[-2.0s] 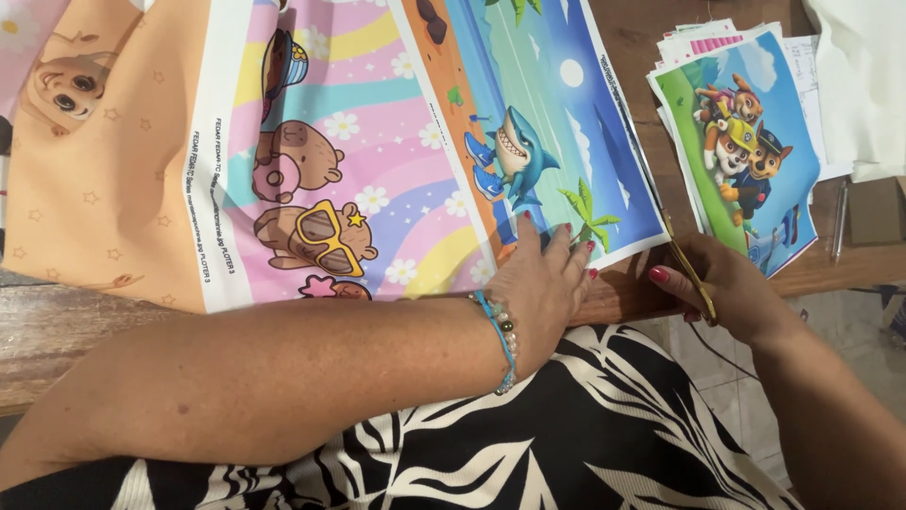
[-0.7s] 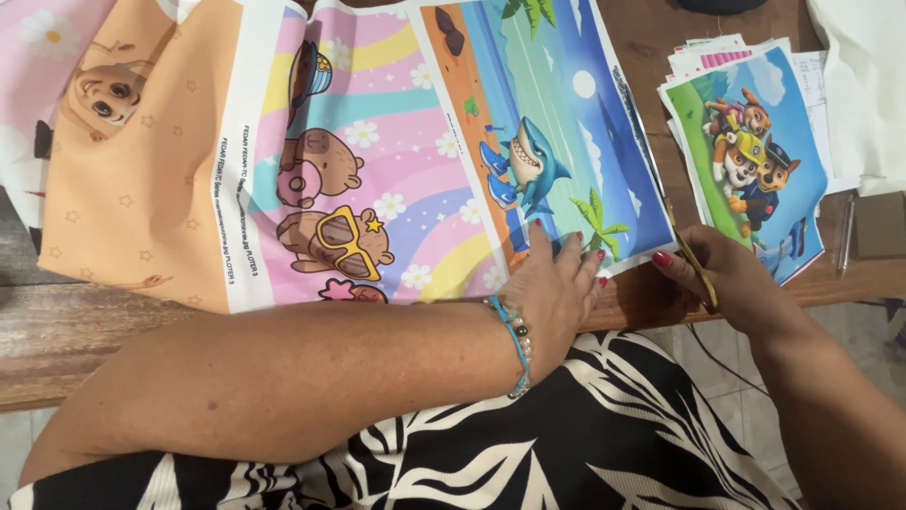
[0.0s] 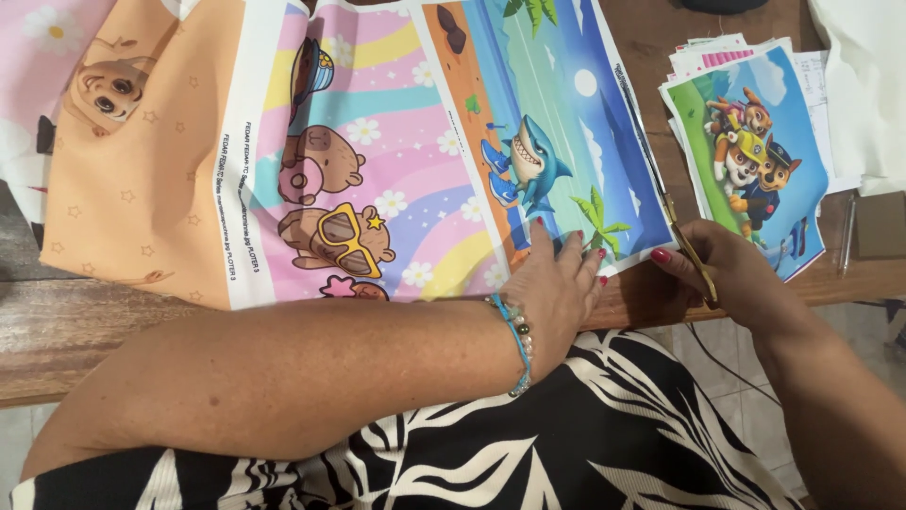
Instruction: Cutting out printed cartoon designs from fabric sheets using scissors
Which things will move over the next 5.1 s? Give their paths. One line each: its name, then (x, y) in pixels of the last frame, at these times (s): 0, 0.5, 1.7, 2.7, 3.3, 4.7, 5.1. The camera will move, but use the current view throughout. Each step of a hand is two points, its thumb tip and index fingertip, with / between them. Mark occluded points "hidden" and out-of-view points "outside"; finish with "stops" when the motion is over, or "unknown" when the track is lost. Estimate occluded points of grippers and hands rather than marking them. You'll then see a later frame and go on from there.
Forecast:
gold-handled scissors: (675, 229) (671, 217) (665, 197) (663, 189) (656, 189) (650, 160) (651, 155)
shark and capybara printed fabric sheet: (361, 163) (360, 160) (360, 162) (352, 148) (341, 134) stops
left hand: (561, 345)/(605, 281) (564, 342)/(605, 282) (559, 347)/(606, 281) (575, 326)/(615, 271) (654, 299)/(661, 218) (646, 296)/(668, 234) (648, 297)/(672, 235)
right hand: (651, 255)/(673, 267) (654, 248)/(671, 256) (648, 233)/(674, 246) (689, 244)/(673, 206) (681, 240)/(661, 202) (666, 204)/(653, 170) (666, 194)/(650, 165)

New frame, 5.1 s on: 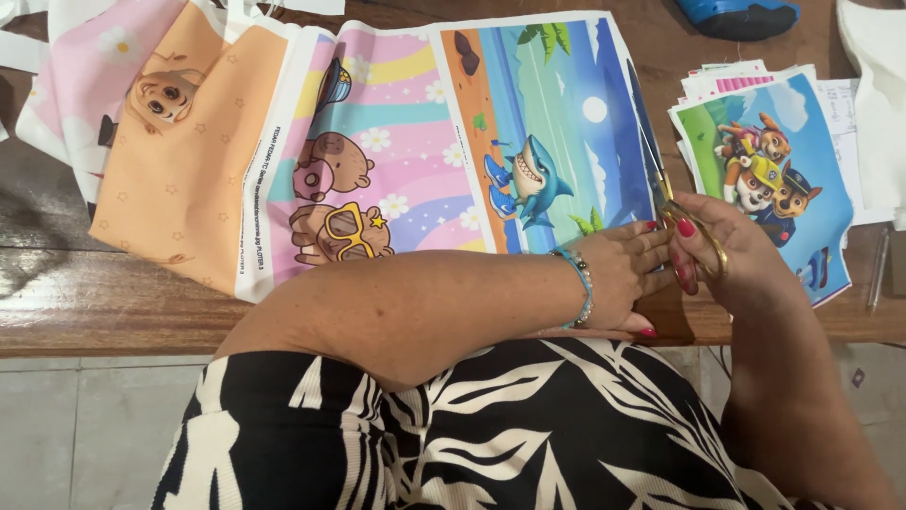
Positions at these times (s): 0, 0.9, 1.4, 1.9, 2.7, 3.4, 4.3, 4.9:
gold-handled scissors: (664, 188) (661, 177) (657, 166) (652, 151) (643, 134) (640, 119) (635, 100) (630, 85)
right hand: (675, 228)/(663, 198) (673, 212)/(653, 182) (669, 200)/(654, 171) (665, 185)/(651, 160) (651, 164)/(643, 147) (643, 145)/(635, 128) (640, 125)/(635, 107) (634, 110)/(621, 94)

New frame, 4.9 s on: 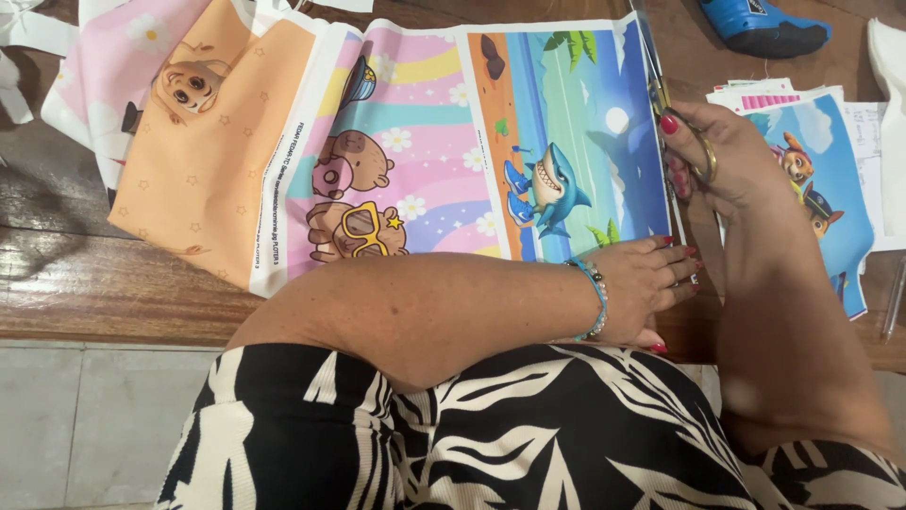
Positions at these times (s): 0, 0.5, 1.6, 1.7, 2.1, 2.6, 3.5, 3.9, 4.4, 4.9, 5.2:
gold-handled scissors: (658, 96) (657, 83) (712, 295) (707, 293) (712, 291) (720, 294) (755, 315) (725, 286) (636, 135) stops
shark and capybara printed fabric sheet: (382, 156) (385, 154) (474, 187) (474, 187) (450, 184) (450, 184) (491, 161) (515, 148) (510, 138) (490, 122) (495, 118)
thin white fabric strip: hidden hidden (678, 204) (675, 194) outside hidden hidden hidden hidden hidden hidden
left hand: (665, 346)/(695, 285) (663, 347)/(695, 285) (663, 252)/(686, 181) (664, 245)/(679, 174) (573, 89)/(549, 45) (616, 243)/(649, 206) unknown
right hand: (662, 122)/(648, 105) (661, 107)/(647, 90) (709, 368)/(715, 300) (707, 370)/(712, 302) (714, 368)/(714, 302) (725, 365)/(720, 299) (762, 410)/(744, 314) (692, 338)/(733, 271) (631, 226)/(654, 150) (626, 218)/(655, 151) (627, 216)/(655, 151)

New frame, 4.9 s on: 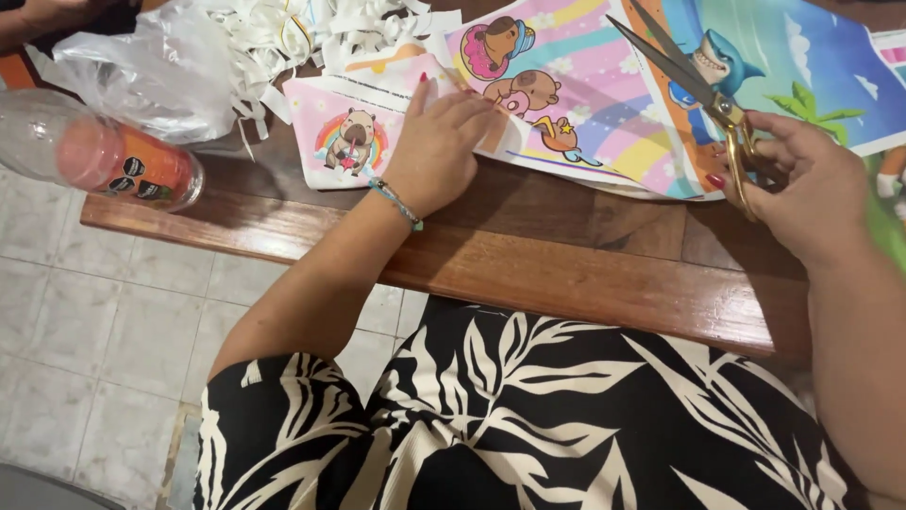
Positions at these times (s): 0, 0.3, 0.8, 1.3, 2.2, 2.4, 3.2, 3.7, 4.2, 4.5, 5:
gold-handled scissors: (723, 109) (723, 109) (725, 109) (730, 108) (739, 91) (734, 108) (753, 163) (752, 162) (770, 161) (772, 353) (738, 424)
shark and capybara printed fabric sheet: (566, 99) (568, 93) (574, 86) (564, 75) (563, 122) (579, 171) (562, 157) (559, 154) (554, 141) (554, 131) (542, 137)
left hand: (465, 148)/(498, 114) (464, 120)/(476, 114) (464, 107)/(472, 97) (429, 73)/(438, 15) (493, 180)/(484, 191) (496, 242)/(470, 244) (479, 150)/(476, 75) (559, 259)/(602, 248) (607, 272)/(642, 250) (598, 267)/(627, 245) (591, 265)/(621, 242)
right hand: (717, 185)/(745, 116) (720, 184)/(745, 117) (719, 183)/(744, 116) (717, 182)/(747, 114) (721, 168)/(756, 107) (722, 173)/(755, 116) (732, 232)/(775, 174) (730, 228)/(776, 171) (734, 228)/(789, 174) (782, 428)/(745, 370) (761, 507)/(733, 477)

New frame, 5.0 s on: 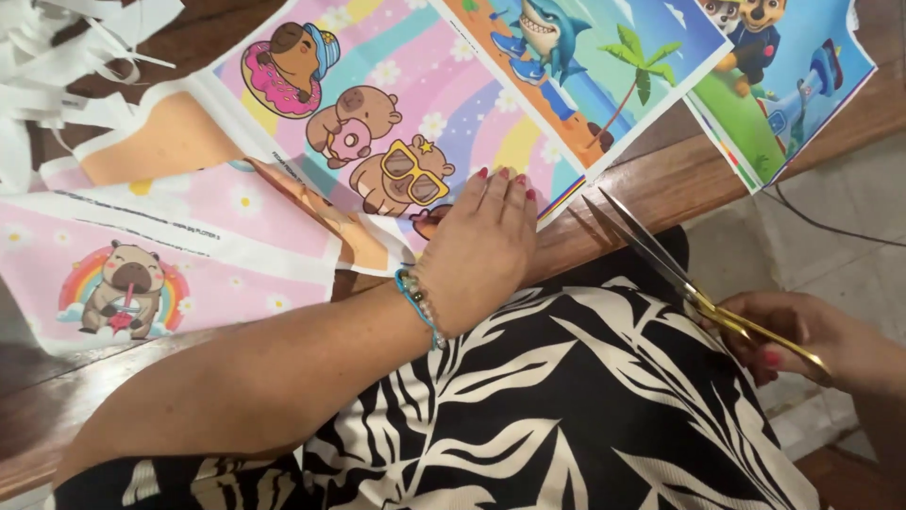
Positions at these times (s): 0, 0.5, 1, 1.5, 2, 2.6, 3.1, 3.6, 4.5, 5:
gold-handled scissors: (695, 295) (688, 277) (663, 247) (656, 238) (657, 239) (654, 238) (641, 228) (641, 227) (642, 218) (631, 208)
shark and capybara printed fabric sheet: (403, 127) (394, 132) (395, 136) stops
left hand: (520, 234)/(532, 195) (524, 238)/(539, 198) (551, 293)/(564, 226) (548, 285)/(561, 223) (548, 285)/(562, 225) (548, 287)/(562, 226) (546, 286)/(563, 228) (546, 285)/(563, 229) (537, 281)/(563, 231) (536, 285)/(565, 235)
right hand: (755, 356)/(711, 338) (748, 330)/(701, 318) (701, 307)/(678, 288) (691, 301)/(670, 277) (685, 297)/(669, 281) (678, 298)/(669, 285) (671, 279)/(650, 275) (667, 274)/(652, 275) (662, 269)/(657, 268) (647, 260)/(647, 261)

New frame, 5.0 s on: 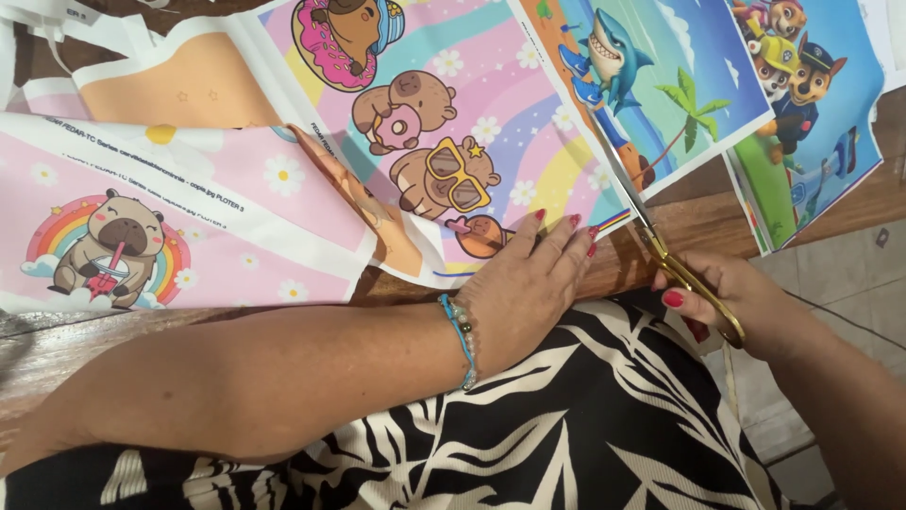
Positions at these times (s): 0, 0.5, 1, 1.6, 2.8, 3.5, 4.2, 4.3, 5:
gold-handled scissors: (655, 244) (649, 228) (643, 214) (635, 194) (618, 165) (607, 147) (598, 126) (597, 121) (587, 97)
right hand: (664, 298)/(660, 298) (662, 281)/(652, 289) (658, 268)/(643, 273) (651, 248)/(639, 259) (632, 213)/(659, 244) (625, 197)/(651, 229) (616, 162)/(649, 216) (615, 156)/(644, 206) (600, 125)/(631, 180)

